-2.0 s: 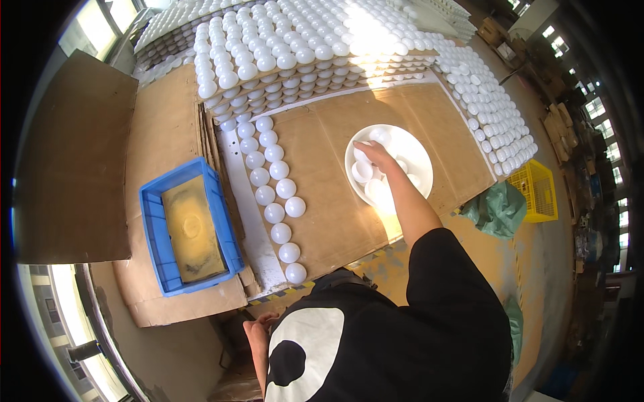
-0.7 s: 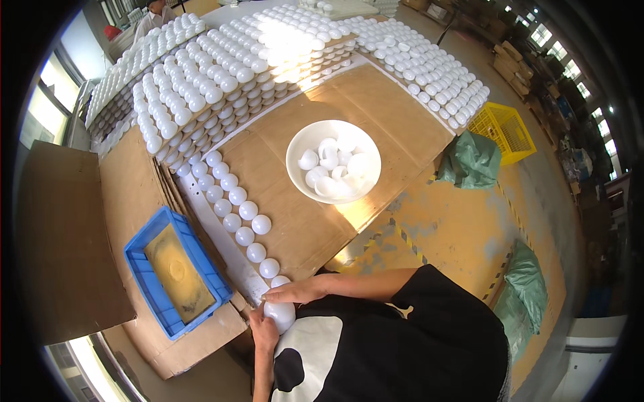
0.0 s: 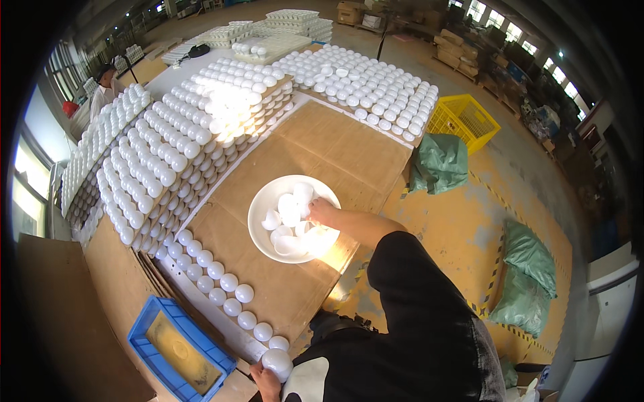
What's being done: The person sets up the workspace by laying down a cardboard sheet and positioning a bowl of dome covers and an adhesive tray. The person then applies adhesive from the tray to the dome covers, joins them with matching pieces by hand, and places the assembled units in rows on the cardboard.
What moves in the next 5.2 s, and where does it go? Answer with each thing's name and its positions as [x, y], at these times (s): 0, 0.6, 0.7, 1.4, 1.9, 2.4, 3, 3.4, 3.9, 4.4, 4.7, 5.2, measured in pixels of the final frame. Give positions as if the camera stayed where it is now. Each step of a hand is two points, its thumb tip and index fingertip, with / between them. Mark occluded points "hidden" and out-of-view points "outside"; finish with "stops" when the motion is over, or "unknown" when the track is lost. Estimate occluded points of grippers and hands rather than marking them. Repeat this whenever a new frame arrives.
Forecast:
white dome cover: hidden [289, 233] [272, 295] outside outside outside [176, 354] [182, 345] [173, 341] [263, 293] [259, 303] [258, 308]
white dome cover: [277, 365] [283, 364] [282, 370] outside outside outside outside outside outside outside outside outside
left hand: [264, 370]/[264, 361] [272, 371]/[275, 365] [268, 378]/[273, 370] outside outside outside outside outside outside outside outside outside
right hand: [316, 220]/[315, 219] [283, 238]/[281, 231] [267, 286]/[263, 285] outside outside outside [180, 360]/[170, 345] [189, 344]/[176, 339] [181, 343]/[172, 329] [263, 299]/[261, 281] [263, 309]/[256, 289] outside

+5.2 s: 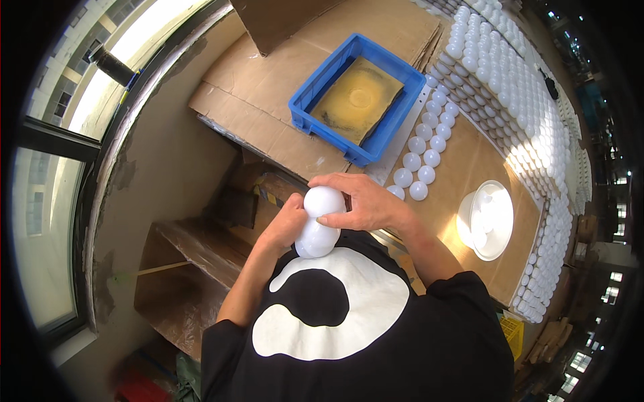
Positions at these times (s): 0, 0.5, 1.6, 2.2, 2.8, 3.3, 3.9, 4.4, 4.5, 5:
white dome cover: [324, 204] [324, 202] [356, 100] [355, 100] [430, 192] [411, 206] stops
white dome cover: hidden hidden [309, 203] [304, 205] [322, 232] [325, 232] [326, 211] [363, 96] [358, 97] [356, 101]
white dome cover: hidden [321, 240] [296, 229] [288, 231] [298, 249] [298, 249] [300, 238] [287, 230] [285, 231] [282, 232]
left hand: [307, 214]/[320, 217] [303, 237]/[327, 223] [281, 221]/[306, 220] [275, 220]/[299, 221] [287, 239]/[309, 242] [287, 237]/[309, 244] [287, 225]/[309, 229] [264, 225]/[295, 220] [262, 228]/[294, 221] [266, 224]/[293, 223]
right hand: [326, 223]/[313, 183] [330, 193]/[320, 192] [359, 111]/[355, 90] [359, 107]/[357, 90] [423, 197]/[433, 182] [400, 211]/[416, 196] [320, 207]/[314, 197] [362, 105]/[361, 85] [360, 106]/[356, 87] [361, 107]/[355, 95]

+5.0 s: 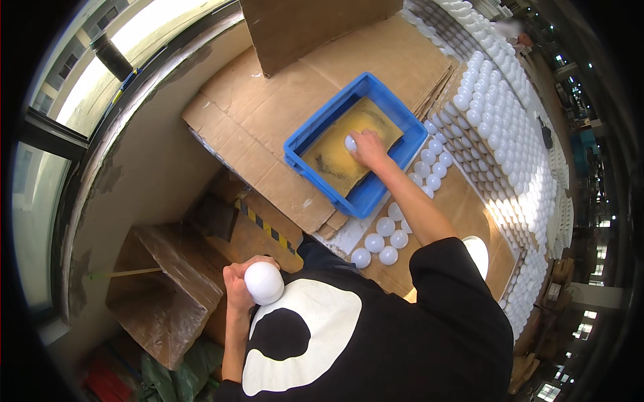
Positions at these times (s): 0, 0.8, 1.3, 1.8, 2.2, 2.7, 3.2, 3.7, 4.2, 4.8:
white dome cover: [351, 144] [408, 232] [376, 267] stops
white dome cover: [263, 281] [273, 298] [273, 305] [285, 296] [289, 281] [365, 143] [352, 142] [383, 161] [446, 192] [444, 169]
white dome cover: hidden hidden hidden hidden [275, 313] [270, 295] [266, 285] [310, 304] [369, 293] [403, 291]
left hand: [248, 274]/[273, 271] [256, 292]/[279, 290] [260, 298]/[281, 298] [266, 288]/[279, 290] [267, 288]/[279, 290] [248, 278]/[273, 274] [241, 278]/[267, 272] [271, 278]/[288, 279] [322, 286]/[323, 282] [338, 293]/[337, 294]
right hand: [355, 150]/[352, 137] [400, 239]/[412, 227] [370, 273]/[384, 262] [299, 313]/[295, 277] [291, 300]/[284, 267] [357, 153]/[368, 132] [351, 152]/[356, 135] [381, 168]/[396, 153] [444, 190]/[454, 187] [441, 172]/[452, 166]

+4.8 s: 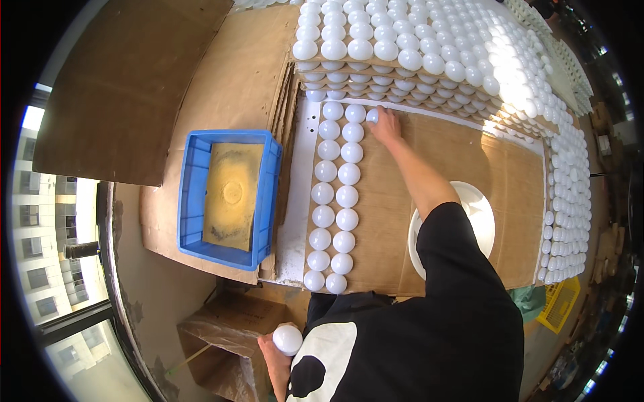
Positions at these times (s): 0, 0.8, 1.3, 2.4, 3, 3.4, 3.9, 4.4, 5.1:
white dome cover: [288, 339] [269, 302] [233, 214] [246, 186] [378, 138] stops
white dome cover: hidden hidden [225, 302] [232, 296] [240, 303] [242, 305] [237, 287] [222, 267] [241, 188]
left hand: [280, 333]/[289, 331] [266, 293]/[268, 288] [220, 299]/[233, 299] [227, 295]/[241, 297] [241, 304]/[249, 304] [233, 302]/[244, 303] [235, 281]/[239, 277] [227, 287]/[231, 287] [223, 298]/[227, 293]
right hand: [370, 124]/[379, 107] [267, 325]/[254, 296] [231, 229]/[234, 198] [243, 197]/[257, 170] [372, 144]/[388, 131] [369, 143]/[382, 127] [239, 306]/[228, 277] [224, 279]/[222, 252] [242, 198]/[243, 177]

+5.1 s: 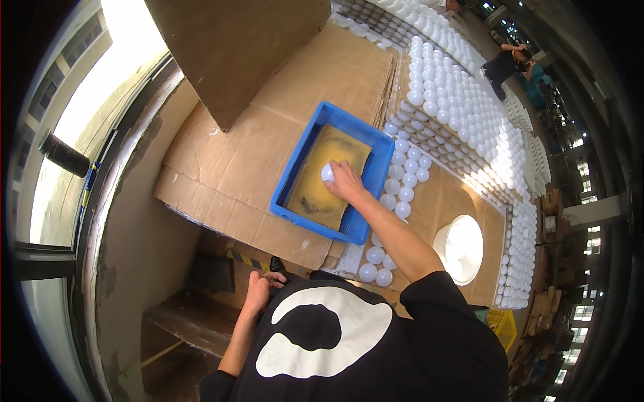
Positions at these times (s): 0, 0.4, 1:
white dome cover: [328, 173] [325, 172] [416, 196]
left hand: [268, 283]/[273, 278] [280, 277]/[292, 278] [306, 274]/[317, 276]
right hand: [328, 183]/[332, 164] [327, 181]/[332, 166] [413, 198]/[418, 191]

